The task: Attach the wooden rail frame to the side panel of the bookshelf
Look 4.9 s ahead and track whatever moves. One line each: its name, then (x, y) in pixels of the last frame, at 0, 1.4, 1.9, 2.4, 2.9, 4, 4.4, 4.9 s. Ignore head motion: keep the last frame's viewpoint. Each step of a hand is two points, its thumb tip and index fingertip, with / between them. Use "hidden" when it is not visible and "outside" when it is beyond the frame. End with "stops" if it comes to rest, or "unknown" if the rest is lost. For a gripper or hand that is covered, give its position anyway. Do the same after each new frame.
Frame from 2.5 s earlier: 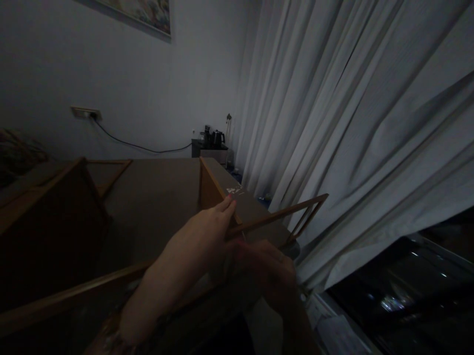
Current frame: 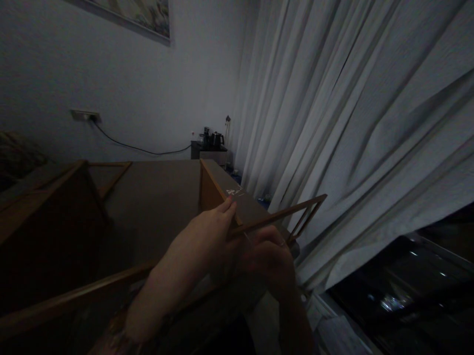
right hand: (244, 264)/(245, 258) (257, 255)/(249, 240) (257, 265)/(240, 251) (253, 264)/(246, 253) (251, 248)/(245, 239) (255, 251)/(257, 256) (254, 250)/(257, 275) (254, 266)/(244, 254)

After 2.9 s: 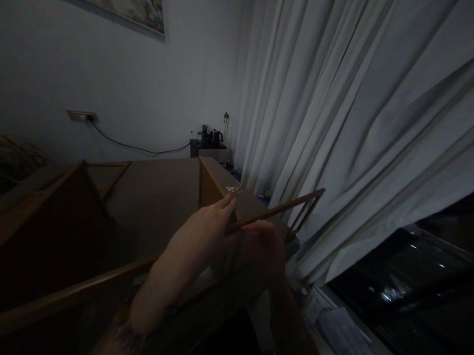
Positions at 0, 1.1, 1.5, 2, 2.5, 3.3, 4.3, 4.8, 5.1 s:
red-handled screwdriver: (250, 231) (255, 244) (254, 244) (252, 243) (252, 243) (254, 242) (256, 243) stops
right hand: (250, 242)/(244, 233) (255, 244)/(256, 250) (254, 244)/(257, 268) (253, 260)/(244, 248) (251, 260)/(245, 253) (255, 243)/(252, 250) (253, 243)/(264, 261) (263, 239)/(258, 261) (264, 239)/(256, 265)

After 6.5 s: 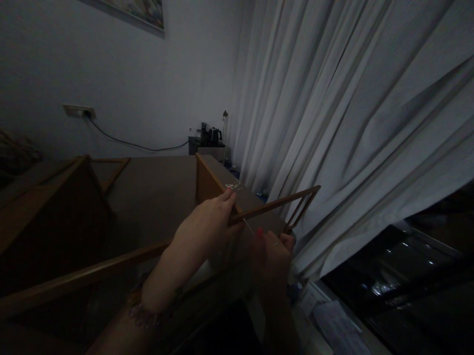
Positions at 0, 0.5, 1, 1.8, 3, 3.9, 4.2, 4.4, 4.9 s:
right hand: (259, 233)/(252, 252) (258, 234)/(251, 254) (261, 229)/(262, 252) (264, 231)/(262, 253) (258, 233)/(257, 254) (256, 233)/(254, 253) (256, 233)/(254, 247) (258, 232)/(257, 244) (259, 230)/(255, 242)

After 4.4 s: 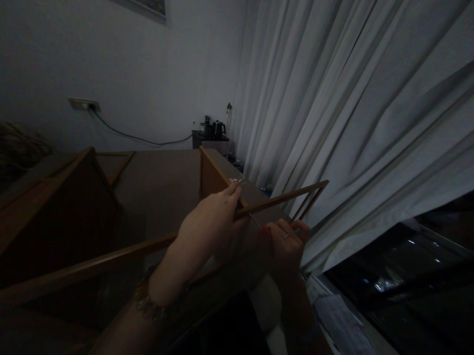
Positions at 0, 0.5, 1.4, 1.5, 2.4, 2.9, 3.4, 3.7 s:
right hand: (264, 227)/(263, 239) (265, 225)/(261, 237) (264, 223)/(263, 244) (266, 223)/(263, 243) (268, 222)/(261, 243) (269, 225)/(256, 250) (268, 223)/(256, 251) (270, 226)/(260, 240)

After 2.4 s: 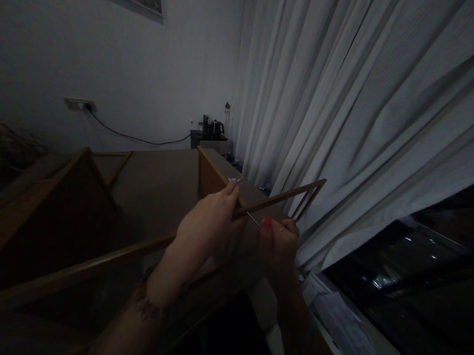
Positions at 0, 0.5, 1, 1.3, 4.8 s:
left hand: (242, 216)/(242, 192) (243, 217)/(242, 192) (243, 216)/(242, 191) (244, 216)/(242, 191) (72, 298)/(67, 289)

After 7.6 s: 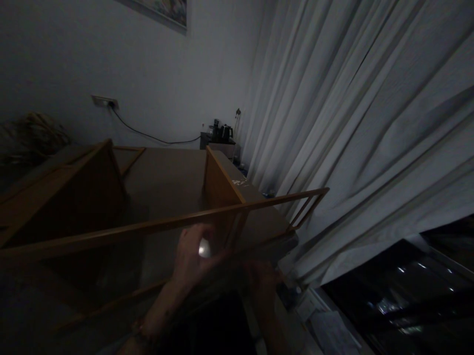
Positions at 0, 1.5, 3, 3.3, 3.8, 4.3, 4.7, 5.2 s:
left hand: (226, 247)/(213, 232) (249, 217)/(244, 190) (249, 224)/(244, 190) stops
right hand: (248, 263)/(244, 265) (229, 262)/(231, 265) (232, 264)/(233, 260) (231, 263)/(232, 262) (231, 262)/(231, 261) (229, 259)/(230, 261) (230, 259)/(230, 259) (228, 257)/(233, 254)

